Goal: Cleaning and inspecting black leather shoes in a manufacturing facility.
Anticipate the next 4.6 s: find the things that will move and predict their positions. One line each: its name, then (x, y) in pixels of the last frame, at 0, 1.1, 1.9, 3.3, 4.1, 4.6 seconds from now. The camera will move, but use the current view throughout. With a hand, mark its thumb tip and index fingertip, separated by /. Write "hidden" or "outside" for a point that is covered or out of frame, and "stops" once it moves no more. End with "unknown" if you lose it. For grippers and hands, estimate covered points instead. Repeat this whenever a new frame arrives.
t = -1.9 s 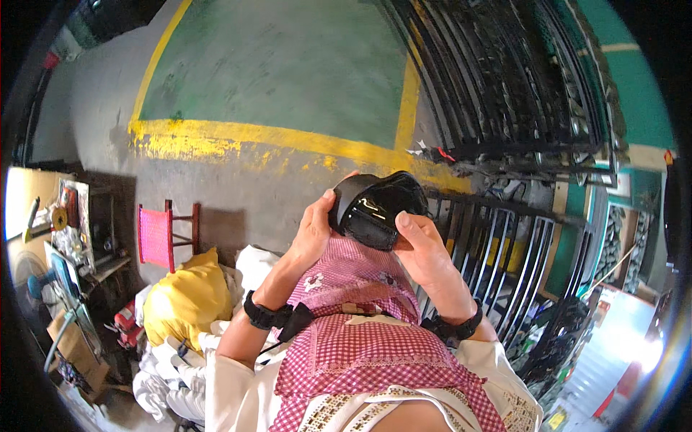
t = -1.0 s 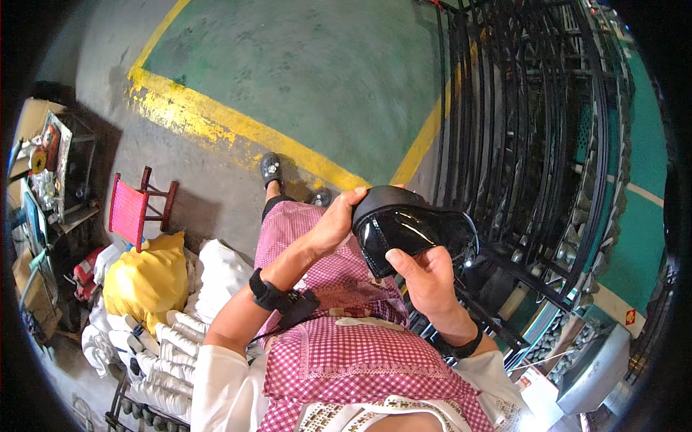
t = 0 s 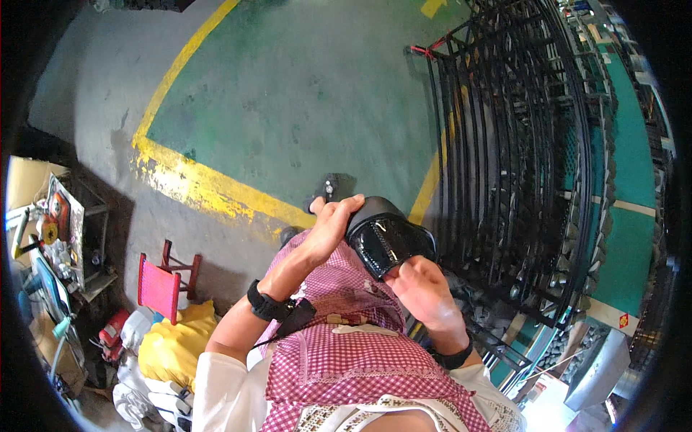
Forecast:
glossy black leather lace-up shoe: (387, 239) (384, 11) outside outside outside outside
left hand: (353, 196)/(364, 212) outside outside outside outside outside
right hand: (402, 267)/(382, 254) (425, 47)/(425, 38) outside outside outside outside

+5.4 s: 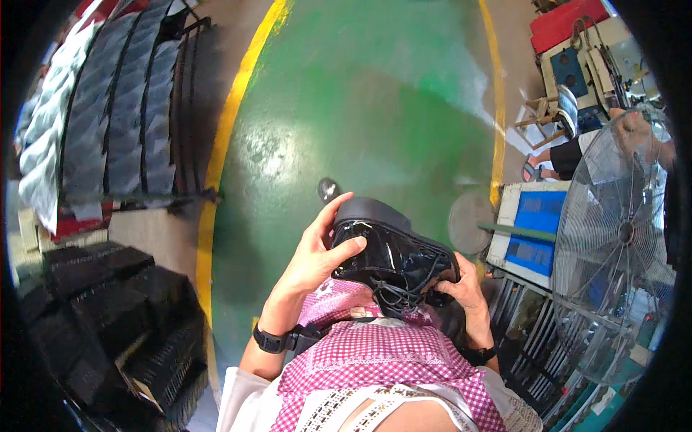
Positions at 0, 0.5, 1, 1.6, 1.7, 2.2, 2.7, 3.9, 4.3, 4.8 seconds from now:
glossy black leather lace-up shoe: (389, 256) (400, 58) outside outside outside outside outside outside outside outside
left hand: (366, 242)/(352, 195) (378, 26)/(362, 32) outside outside outside outside outside outside outside outside
right hand: (435, 284)/(436, 256) (437, 115)/(441, 108) (476, 24)/(477, 26) outside outside outside outside outside outside outside

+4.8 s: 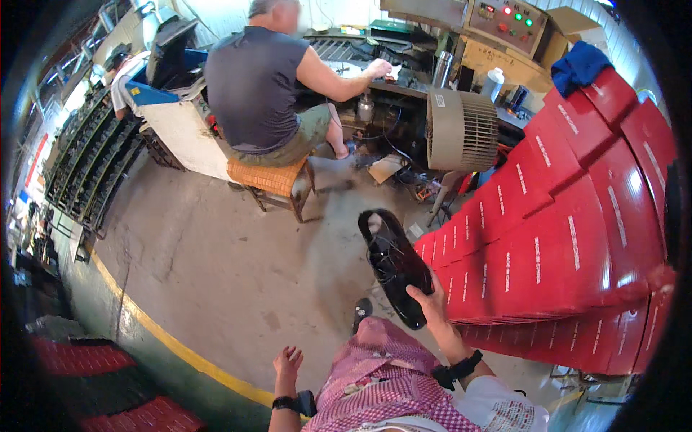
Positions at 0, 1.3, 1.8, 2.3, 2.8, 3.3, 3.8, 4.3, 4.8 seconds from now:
glossy black leather lace-up shoe: (396, 267) (349, 112) (354, 99) (348, 92) (346, 85) (277, 61) stops
left hand: (284, 347)/(286, 343) (334, 93)/(335, 98) (344, 79)/(342, 82) (340, 75)/(337, 80) (325, 61)/(329, 66) (306, 74)/(314, 78) (257, 231)/(265, 235) (261, 206)/(267, 211) (260, 210)/(266, 215)
right hand: (410, 287)/(419, 267) (353, 84)/(349, 79) (350, 66)/(344, 67) (344, 62)/(339, 62) (357, 57)/(352, 56) (356, 70)/(352, 66) (358, 114)/(355, 113) (358, 126)/(355, 126) (360, 135)/(359, 134)

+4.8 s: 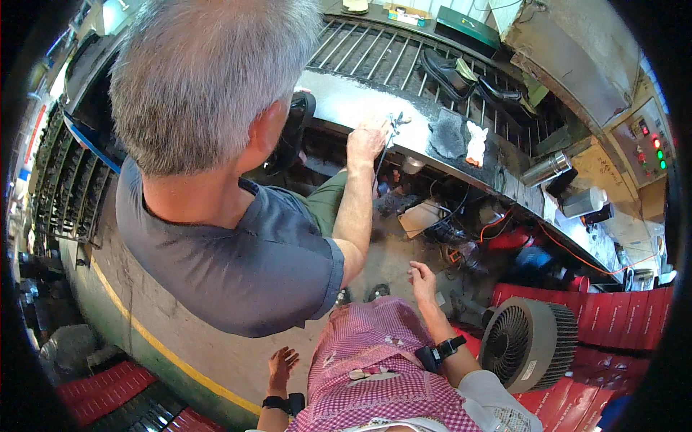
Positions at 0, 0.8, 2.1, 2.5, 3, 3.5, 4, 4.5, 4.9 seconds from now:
glossy black leather lace-up shoe: (290, 132) (290, 132) (290, 132) (290, 132) (290, 132) (290, 132) (290, 132) (290, 132) (419, 151)
left hand: (281, 349)/(287, 346) (282, 344)/(288, 341) (285, 339)/(290, 337) (285, 338)/(291, 336) (286, 337)/(292, 335) (287, 335)/(293, 334) (289, 334)/(293, 333) (286, 334)/(288, 333) (279, 339)/(281, 336)
right hand: (413, 269)/(411, 262) (415, 276)/(412, 270) (427, 290)/(423, 290) (427, 290)/(423, 289) (426, 289)/(423, 287) (425, 288)/(422, 287) (425, 279)/(422, 278) (369, 157)/(417, 138) (422, 147)/(472, 151)

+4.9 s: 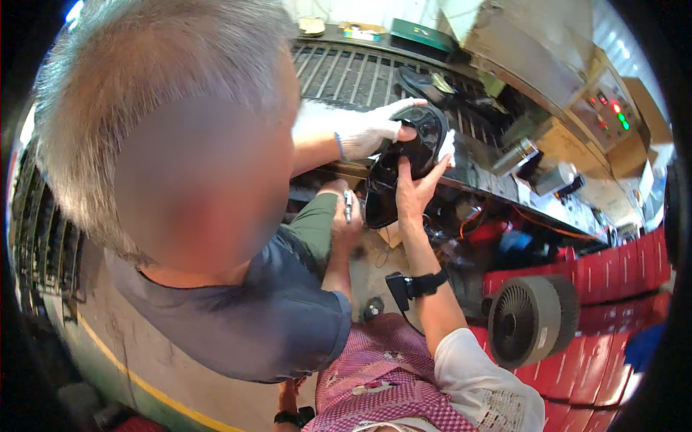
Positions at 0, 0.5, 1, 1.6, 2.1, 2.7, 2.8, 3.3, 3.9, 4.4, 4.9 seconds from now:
glossy black leather lace-up shoe: (402, 164) (467, 317) (434, 422) outside outside outside outside outside outside outside outside
left hand: (289, 370)/(290, 367) (285, 358)/(287, 356) (419, 403)/(424, 386) outside outside outside outside outside unknown
right hand: (402, 159)/(447, 155) (459, 336)/(518, 312) outside/(487, 425) outside outside outside outside unknown

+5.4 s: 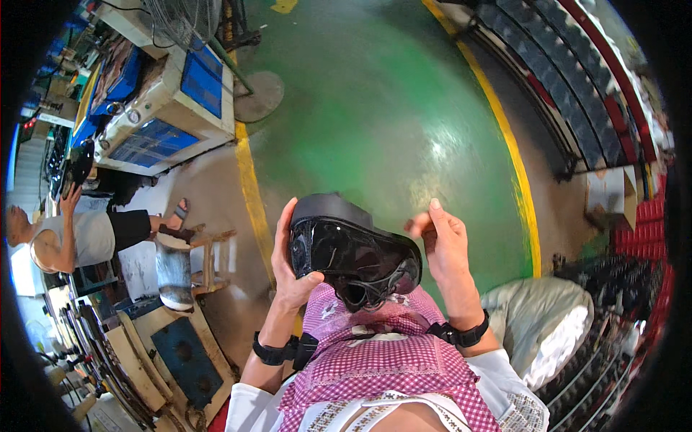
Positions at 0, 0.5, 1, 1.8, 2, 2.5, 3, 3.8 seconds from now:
glossy black leather lace-up shoe: (351, 253) (357, 36) outside outside outside outside outside outside
left hand: (326, 274)/(294, 201) (323, 13)/(316, 19) outside outside outside outside outside outside
right hand: (436, 202)/(421, 227) (392, 33)/(389, 49) outside outside outside outside outside outside

